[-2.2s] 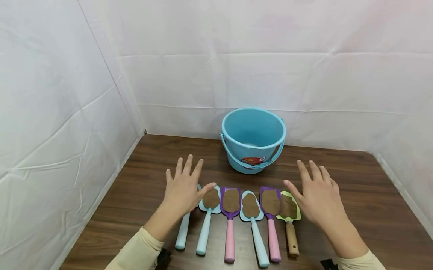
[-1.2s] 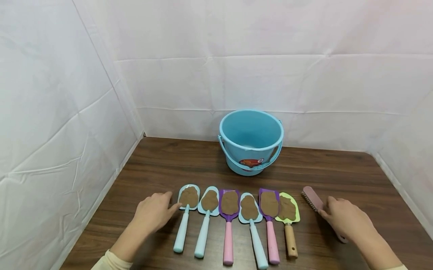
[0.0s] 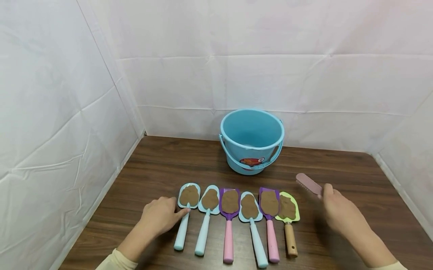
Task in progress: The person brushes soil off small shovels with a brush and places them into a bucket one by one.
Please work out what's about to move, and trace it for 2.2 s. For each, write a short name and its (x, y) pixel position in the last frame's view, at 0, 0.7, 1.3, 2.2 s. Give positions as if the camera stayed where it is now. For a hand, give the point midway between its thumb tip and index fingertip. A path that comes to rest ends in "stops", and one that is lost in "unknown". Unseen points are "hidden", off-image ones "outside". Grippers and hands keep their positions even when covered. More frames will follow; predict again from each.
pink scrub brush: (317, 191) (290, 192) (288, 192) (287, 194)
light blue shovel with rounded blade: (186, 213) (185, 211) (178, 202) (191, 192)
left hand: (185, 209) (186, 210) (178, 204) (189, 194)
right hand: (321, 194) (299, 193) (294, 195) (292, 198)

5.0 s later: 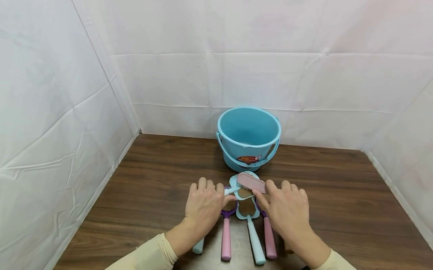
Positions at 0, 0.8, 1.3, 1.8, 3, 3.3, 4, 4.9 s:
pink scrub brush: (258, 186) (251, 189) (260, 185) (248, 190) (256, 183) (278, 173) (257, 182) (255, 187)
right hand: (264, 191) (257, 193) (266, 191) (255, 194) (263, 189) (282, 180) (266, 187) (262, 192)

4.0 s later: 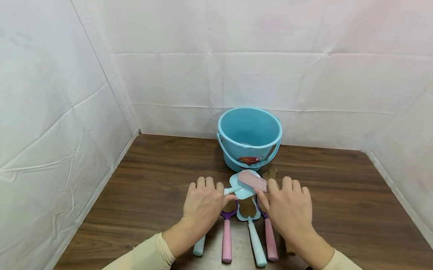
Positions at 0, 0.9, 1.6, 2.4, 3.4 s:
pink scrub brush: (258, 184) (256, 189) (254, 190) (270, 174) (273, 178)
right hand: (267, 189) (263, 194) (263, 193) (279, 180) (284, 187)

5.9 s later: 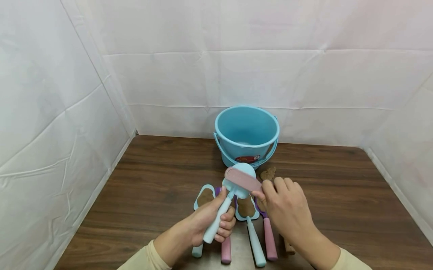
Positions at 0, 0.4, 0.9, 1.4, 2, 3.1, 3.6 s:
pink scrub brush: (250, 184) (266, 169) (248, 185) (252, 182) (269, 167) (270, 175) (275, 179)
light blue shovel with rounded blade: (228, 200) (225, 199) (229, 198) (228, 199) (228, 204) (226, 202) (221, 190)
left hand: (225, 199) (222, 199) (227, 197) (226, 198) (225, 203) (224, 202) (220, 190)
right hand: (264, 192) (277, 179) (261, 193) (264, 190) (279, 180) (282, 186) (287, 190)

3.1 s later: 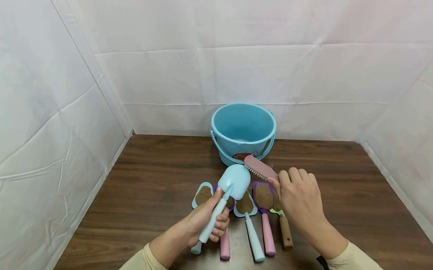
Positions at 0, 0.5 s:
light blue shovel with rounded blade: (224, 200) (218, 188)
left hand: (221, 199) (217, 188)

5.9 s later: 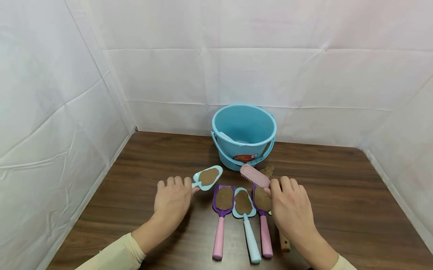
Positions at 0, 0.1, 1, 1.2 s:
pink scrub brush: (261, 180) (257, 181) (250, 181) (258, 176)
light blue shovel with pointed blade: (194, 185) (201, 184) (223, 183) (222, 184)
left hand: (193, 188) (200, 188) (223, 187) (222, 188)
right hand: (271, 189) (267, 190) (261, 189) (268, 184)

